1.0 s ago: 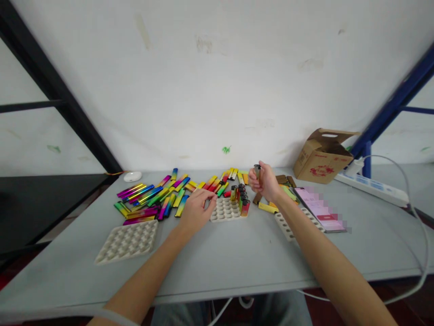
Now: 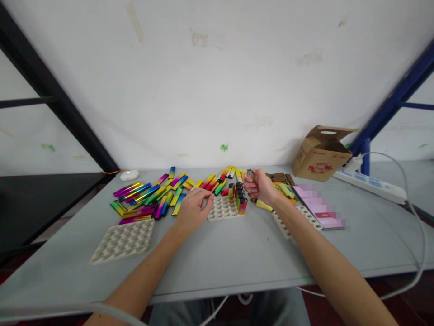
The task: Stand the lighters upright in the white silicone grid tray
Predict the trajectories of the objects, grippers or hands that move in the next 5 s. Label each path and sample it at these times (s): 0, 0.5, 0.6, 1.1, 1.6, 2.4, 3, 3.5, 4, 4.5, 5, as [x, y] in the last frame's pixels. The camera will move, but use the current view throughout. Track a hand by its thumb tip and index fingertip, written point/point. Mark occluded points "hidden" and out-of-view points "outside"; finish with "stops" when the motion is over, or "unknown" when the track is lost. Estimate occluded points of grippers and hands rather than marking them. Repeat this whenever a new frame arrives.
silver and gold lighter: [252, 177] [255, 176] [255, 176] [254, 177] [252, 177] [227, 191] [224, 194] [228, 195] [229, 196] stops
left hand: [211, 196]/[214, 198] [211, 196]/[214, 199] [212, 197]/[214, 199] [211, 196]/[214, 199] [211, 196]/[213, 198] [227, 200]/[225, 191] [226, 198]/[225, 196] [230, 200]/[230, 195] [229, 196]/[227, 186] [229, 198]/[234, 186] [226, 199]/[232, 184]
right hand: [249, 174]/[251, 181] [253, 171]/[254, 180] [252, 172]/[254, 179] [252, 171]/[253, 181] [250, 173]/[252, 181] [228, 194]/[226, 189] [248, 183]/[242, 181] [245, 187]/[242, 185] [245, 187]/[242, 185] [244, 187]/[242, 185] [248, 188]/[240, 182]

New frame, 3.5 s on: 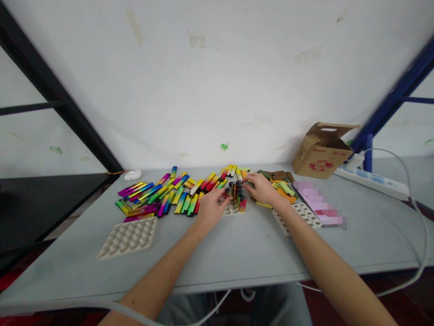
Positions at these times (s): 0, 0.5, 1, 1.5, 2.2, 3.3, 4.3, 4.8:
red and gold lighter: hidden hidden hidden hidden hidden [260, 171] [258, 176] [254, 177]
left hand: [230, 198]/[230, 194] [229, 194]/[227, 185] [229, 196]/[234, 185] [226, 197]/[232, 183] [220, 195]/[221, 182] [219, 196]/[222, 188] stops
right hand: [246, 186]/[243, 183] [245, 185]/[242, 183] [244, 185]/[242, 183] [248, 186]/[240, 180] [243, 189]/[239, 190] [263, 164]/[257, 170] [257, 167]/[261, 183] [250, 171]/[255, 182]

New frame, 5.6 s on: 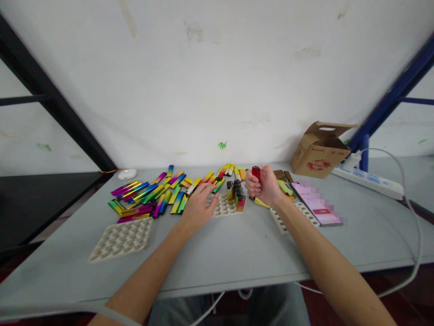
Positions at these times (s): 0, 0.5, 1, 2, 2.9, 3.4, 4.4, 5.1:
red and gold lighter: [256, 174] [256, 175] [247, 172] [225, 195] [229, 196] [229, 196] [226, 196] [226, 196]
left hand: [217, 194]/[220, 189] [216, 194]/[219, 189] [217, 193]/[220, 188] [226, 199]/[225, 197] [229, 201]/[229, 200] [229, 201]/[228, 200] [225, 206]/[221, 183] [214, 217]/[215, 197]
right hand: [254, 166]/[258, 180] [254, 169]/[257, 181] [246, 171]/[241, 168] [245, 183]/[241, 181] [243, 191]/[238, 177] [243, 193]/[236, 181] [243, 191]/[241, 177] [243, 190]/[232, 185]

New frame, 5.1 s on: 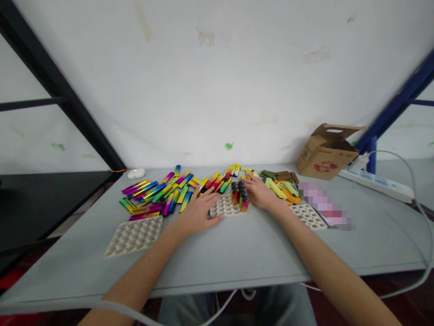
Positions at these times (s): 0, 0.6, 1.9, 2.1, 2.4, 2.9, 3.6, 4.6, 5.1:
silver and gold lighter: [243, 174] [245, 174] [263, 176] [258, 175] [257, 174] [251, 176] [258, 174] [267, 175] [262, 174]
right hand: [249, 190]/[238, 186] [248, 180]/[247, 176] [264, 163]/[260, 178] [260, 166]/[255, 172] [252, 172]/[254, 175] [250, 174]/[245, 173] [260, 164]/[251, 171] [266, 163]/[268, 179] [260, 168]/[262, 180]

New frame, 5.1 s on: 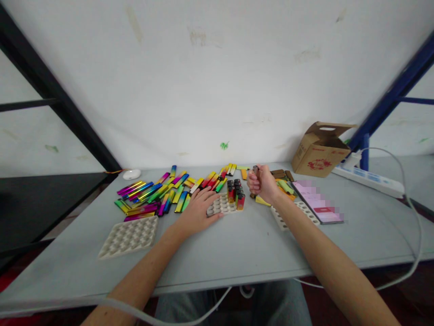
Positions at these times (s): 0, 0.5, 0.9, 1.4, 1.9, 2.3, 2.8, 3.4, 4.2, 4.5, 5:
silver and gold lighter: [256, 173] [253, 175] [253, 175] [258, 173] [256, 173] [256, 173] [256, 167] [231, 195] [231, 198] stops
left hand: [221, 215]/[221, 197] [222, 215]/[221, 197] [221, 214]/[221, 197] [221, 214]/[221, 197] [221, 214]/[221, 197] [224, 214]/[222, 196] [223, 210]/[222, 195] [230, 208]/[229, 201] [233, 203]/[231, 202] [233, 202]/[231, 195] [233, 199]/[236, 190]
right hand: [254, 167]/[256, 178] [250, 170]/[253, 180] [253, 168]/[252, 180] [261, 161]/[254, 174] [260, 160]/[253, 172] [258, 160]/[252, 173] [256, 164]/[248, 160] [226, 202]/[229, 194] [248, 171]/[246, 174] stops

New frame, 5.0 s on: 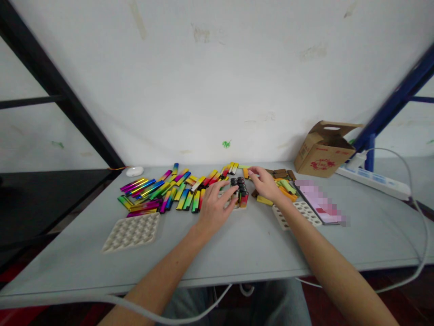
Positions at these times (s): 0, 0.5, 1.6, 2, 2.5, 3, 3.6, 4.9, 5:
red and gold lighter: [226, 171] [226, 171] [226, 171] [226, 171] [228, 168] [262, 163] [258, 170] [263, 173] [264, 175]
left hand: [235, 197]/[237, 188] [232, 199]/[236, 186] [217, 211]/[220, 194] stops
right hand: [249, 171]/[247, 171] [249, 175]/[247, 173] [250, 175]/[250, 164] [239, 167]/[226, 162] [229, 173]/[226, 171] [252, 164]/[255, 166] [252, 167]/[253, 171] [262, 160]/[261, 178] [263, 162]/[261, 178]

